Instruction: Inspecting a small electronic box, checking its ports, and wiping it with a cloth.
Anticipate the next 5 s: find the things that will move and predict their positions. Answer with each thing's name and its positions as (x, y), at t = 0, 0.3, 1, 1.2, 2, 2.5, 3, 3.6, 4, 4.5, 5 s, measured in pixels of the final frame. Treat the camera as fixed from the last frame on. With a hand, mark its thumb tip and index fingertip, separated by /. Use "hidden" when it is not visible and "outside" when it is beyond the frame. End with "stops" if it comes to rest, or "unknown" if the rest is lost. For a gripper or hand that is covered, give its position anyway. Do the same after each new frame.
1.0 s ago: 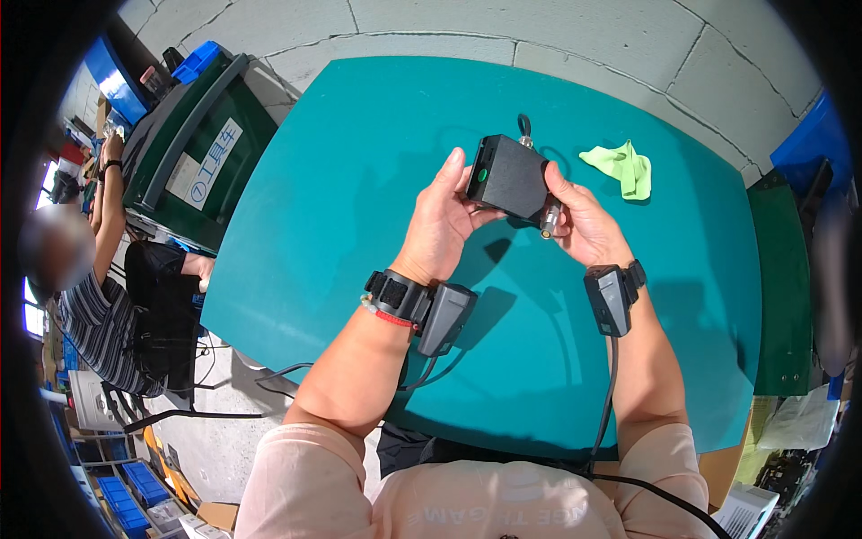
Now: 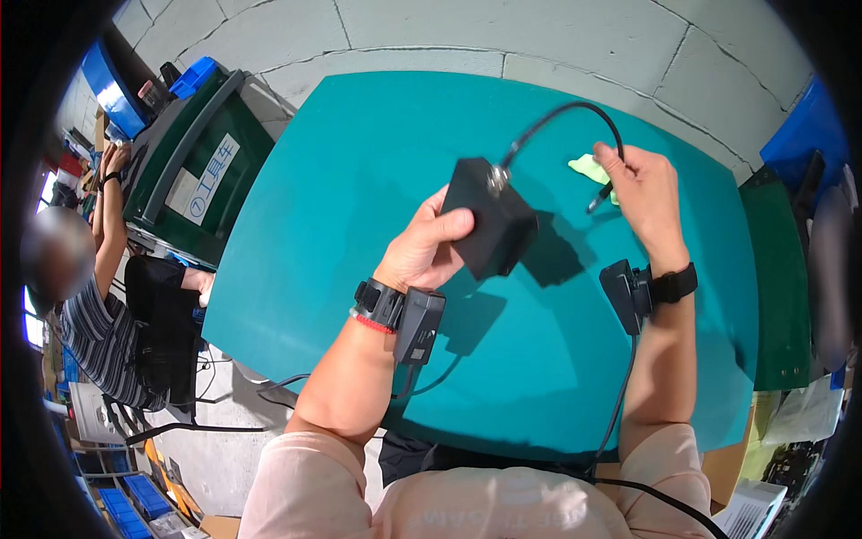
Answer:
small black electronic box with cable: (490, 218) (507, 252) (504, 231) (503, 232) (506, 218) (516, 211) (588, 169) (477, 194) (480, 197) stops
left hand: (459, 208)/(484, 180) (504, 251)/(514, 218) (512, 235)/(492, 211) (513, 238)/(493, 212) (511, 235)/(501, 187) (512, 247)/(515, 196) (496, 239)/(519, 199) (416, 216)/(497, 154) (423, 226)/(490, 154) (464, 194)/(485, 158) (480, 233)/(471, 139)
right hand: (594, 155)/(603, 175) (659, 142)/(633, 118) (601, 164)/(583, 165) (604, 163)/(588, 168) (535, 242)/(545, 199) (548, 239)/(555, 186) (607, 173)/(568, 142) (539, 211)/(534, 188) (551, 208)/(539, 180) (543, 210)/(524, 186) (544, 222)/(511, 194)

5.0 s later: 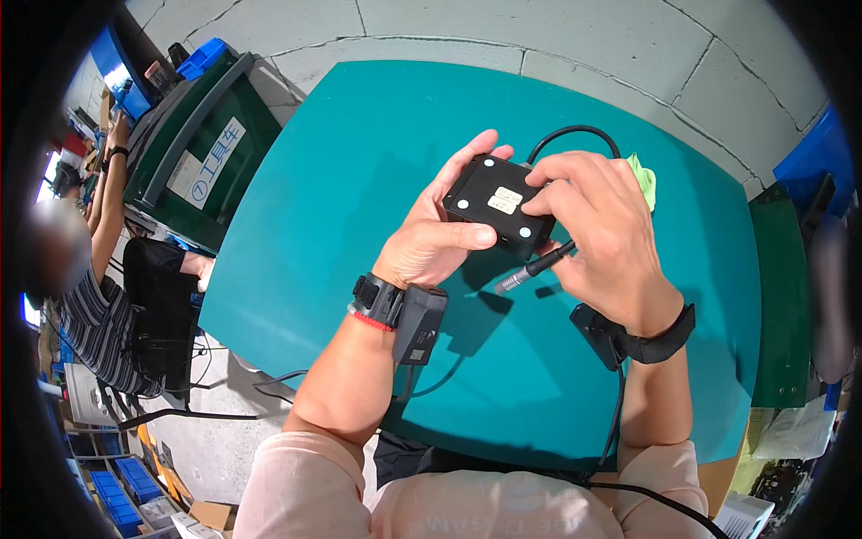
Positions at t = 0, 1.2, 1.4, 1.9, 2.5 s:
small black electronic box with cable: (501, 203) (499, 196) (500, 199) (499, 201) (450, 192)
left hand: (499, 237)/(490, 136) (466, 181)/(498, 156) (456, 175)/(500, 161) (446, 174)/(503, 161) (401, 155)/(503, 159)
right hand: (563, 228)/(533, 197) (547, 224)/(547, 190) (550, 217)/(552, 184) (548, 220)/(554, 190) (747, 175)/(695, 131)

